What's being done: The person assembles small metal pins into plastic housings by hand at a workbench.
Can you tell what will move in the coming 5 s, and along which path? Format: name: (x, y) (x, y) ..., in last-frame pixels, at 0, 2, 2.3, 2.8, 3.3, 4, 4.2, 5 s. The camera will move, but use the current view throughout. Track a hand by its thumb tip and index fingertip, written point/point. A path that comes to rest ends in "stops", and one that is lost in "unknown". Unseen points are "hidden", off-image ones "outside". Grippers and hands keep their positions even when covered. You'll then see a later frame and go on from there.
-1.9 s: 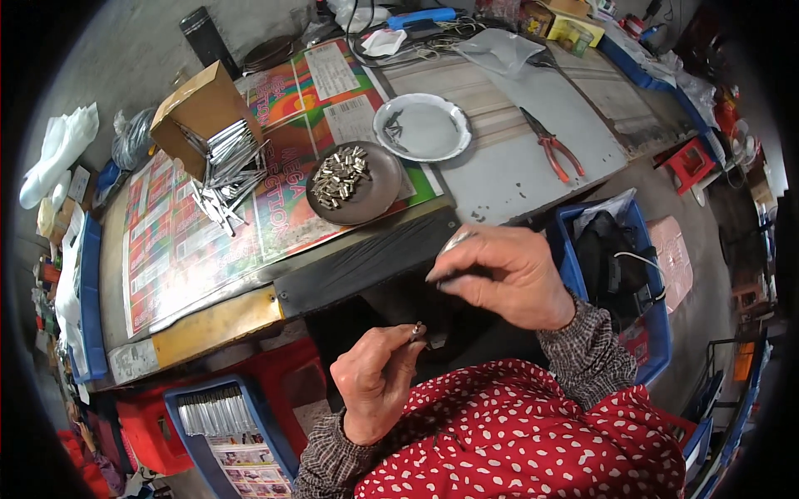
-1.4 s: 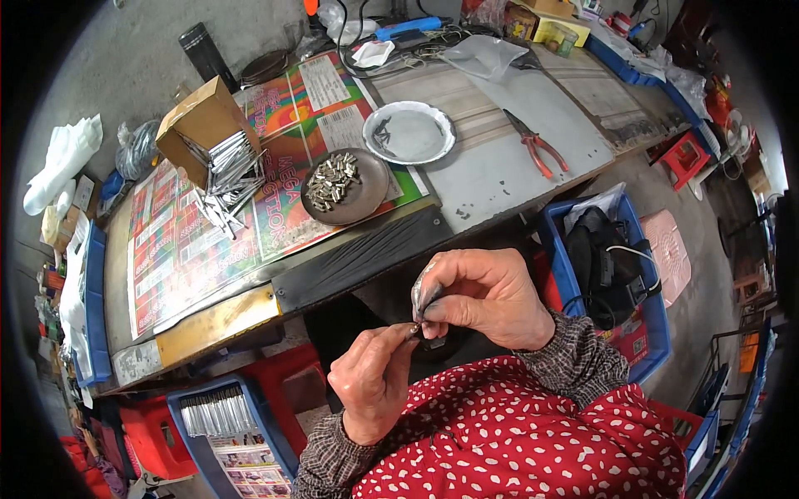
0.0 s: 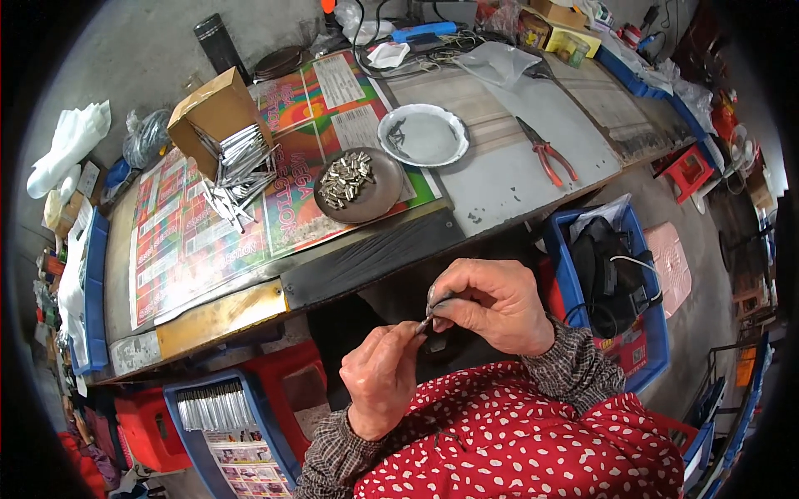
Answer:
silver metal pen barrel: (419, 328) (361, 309) (368, 309) (401, 321) (407, 323) (411, 327) (415, 329) (405, 322)
small dark pin: (428, 319) (365, 296) (372, 293) (410, 305) (414, 314) hidden hidden hidden
small metal tip cap: hidden (369, 178) (384, 232) (413, 290) (420, 306) (413, 321) (415, 323) hidden
left hand: (414, 335)/(413, 326) (361, 319)/(356, 311) (366, 320)/(363, 313) (397, 333)/(393, 323) (403, 332)/(401, 323) (414, 332)/(407, 326) (415, 337)/(409, 331) (408, 324)/(402, 325)
right hand: (436, 310)/(436, 300) (378, 185)/(373, 173) (395, 238)/(389, 227) (423, 293)/(411, 278) (430, 310)/(415, 290) (413, 319)/(421, 307) (417, 319)/(421, 312) (397, 308)/(418, 305)

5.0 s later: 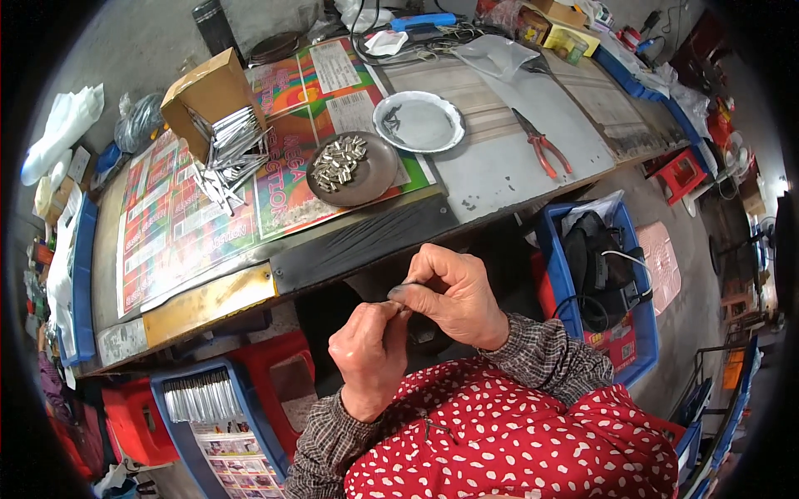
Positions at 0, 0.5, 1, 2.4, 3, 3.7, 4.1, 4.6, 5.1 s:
silver metal pen barrel: (399, 308) (406, 309) (406, 311) (412, 313) (407, 307) (404, 308) (406, 312) (426, 318) (315, 344)
small metal tip cap: hidden hidden hidden hidden hidden (408, 293) (412, 298) (361, 317) (319, 332)
left hand: (402, 311)/(396, 310) (409, 310)/(398, 310) (412, 314)/(401, 314) (419, 320)/(403, 319) (413, 311)/(402, 311) (410, 320)/(396, 317) (411, 322)/(397, 320) (422, 325)/(415, 321) (315, 354)/(306, 351)
right hand: (393, 293)/(413, 291) (397, 299)/(416, 294) (402, 305)/(418, 298) (406, 302)/(424, 296) (403, 295)/(416, 290) (416, 283)/(413, 276) (418, 284)/(422, 278) (419, 306)/(421, 303) (407, 294)/(414, 288)

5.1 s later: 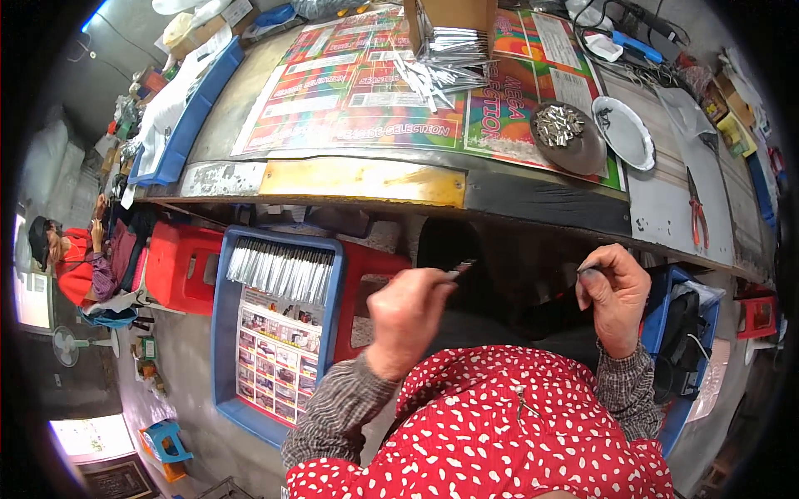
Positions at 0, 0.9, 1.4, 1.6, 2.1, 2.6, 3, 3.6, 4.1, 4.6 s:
silver metal pen barrel: (454, 273) (297, 273) hidden hidden hidden hidden hidden hidden hidden hidden
silver metal pen barrel: hidden hidden hidden hidden hidden (402, 82) (432, 119) (441, 122) (460, 174) (491, 209)
left hand: (447, 284)/(443, 276) (318, 284)/(312, 285) (338, 228)/(334, 226) (366, 172)/(361, 172) (380, 77)/(386, 69) (387, 81)/(396, 75) (414, 121)/(421, 112) (426, 130)/(432, 119) (450, 179)/(457, 163) (485, 210)/(493, 194)

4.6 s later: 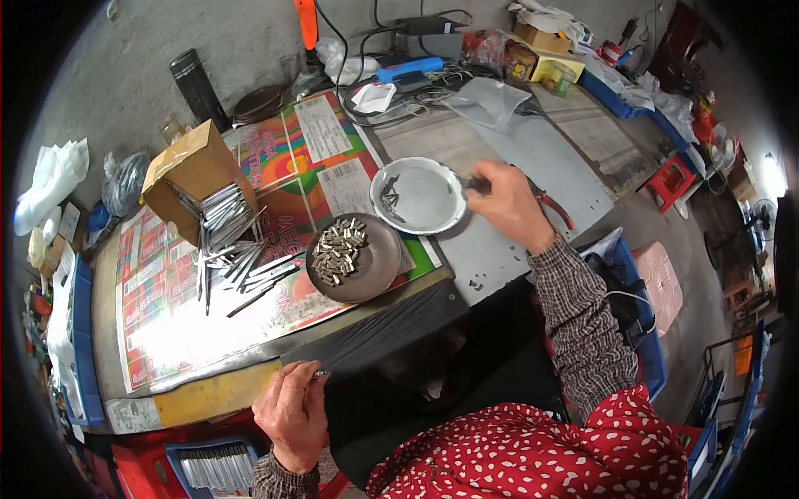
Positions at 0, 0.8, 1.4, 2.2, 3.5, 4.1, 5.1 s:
silver metal pen barrel: (318, 374) (419, 410) outside outside outside (439, 421) (430, 404)
small dark pin: (467, 185) (456, 297) (464, 331) (467, 344) (476, 369) (453, 422) (439, 405)
left hand: (315, 375)/(311, 364) (415, 412)/(417, 404) outside outside outside (442, 425)/(439, 418) (426, 409)/(424, 402)
right hand: (470, 195)/(477, 186) (466, 310)/(460, 293) (475, 343)/(471, 329) (476, 353)/(471, 339) (478, 377)/(477, 362) (464, 416)/(457, 403) (447, 404)/(443, 390)

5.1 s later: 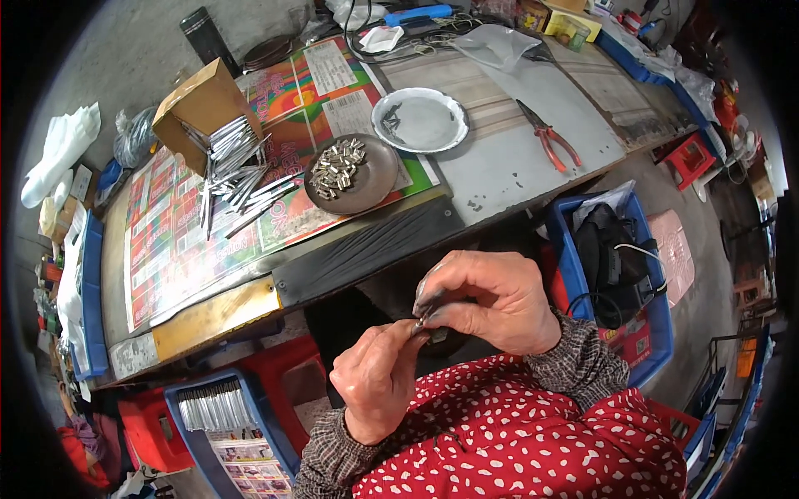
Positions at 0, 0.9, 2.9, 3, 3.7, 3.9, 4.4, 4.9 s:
silver metal pen barrel: (418, 326) (415, 323) (368, 317) (367, 316) (373, 312) (383, 314) (409, 321) (411, 320)
small dark pin: (423, 318) (419, 308) (369, 300) (368, 299) (375, 296) (385, 298) (413, 307) hidden
small metal tip cap: hidden hidden (352, 174) (352, 174) (373, 186) (385, 243) (411, 296) (408, 310)
left hand: (415, 332)/(411, 321) (415, 330)/(410, 325) (370, 324)/(370, 318) (369, 324)/(369, 317) (379, 322)/(374, 315) (387, 325)/(383, 317) (415, 336)/(409, 326) (414, 333)/(409, 323)
right hand: (432, 318)/(429, 301) (425, 313)/(414, 290) (363, 176)/(359, 168) (362, 175)/(357, 168) (382, 190)/(376, 174) (406, 249)/(392, 235) (419, 295)/(407, 277) (416, 307)/(408, 297)

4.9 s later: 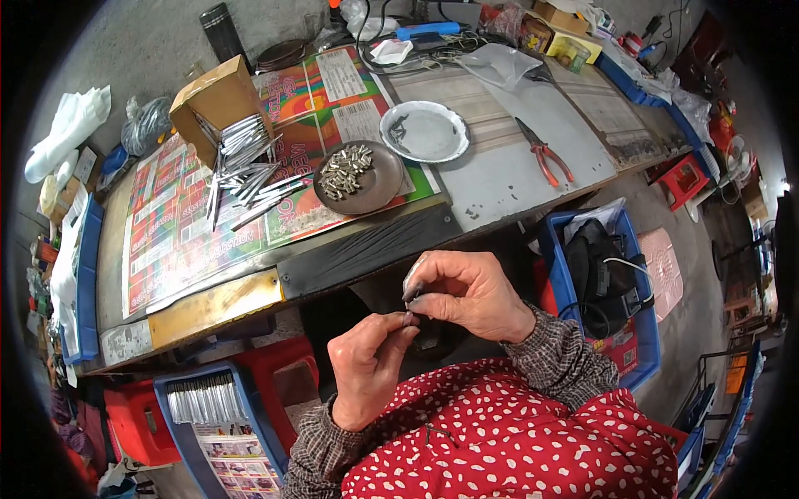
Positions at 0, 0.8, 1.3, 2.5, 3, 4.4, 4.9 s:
silver metal pen barrel: (409, 318) (406, 324) (410, 325) (401, 314) (400, 316) (211, 398) (210, 395)
left hand: (411, 330)/(408, 320) (412, 329)/(401, 326) (409, 328)/(398, 330) (407, 316)/(392, 319) (408, 318)/(395, 319) (218, 401)/(213, 407) (215, 397)/(210, 401)
right hand: (416, 303)/(409, 293) (406, 312)/(416, 307) (410, 313)/(414, 308) (398, 299)/(411, 297) (395, 302)/(408, 300) (408, 296)/(415, 294) (411, 295)/(419, 292)

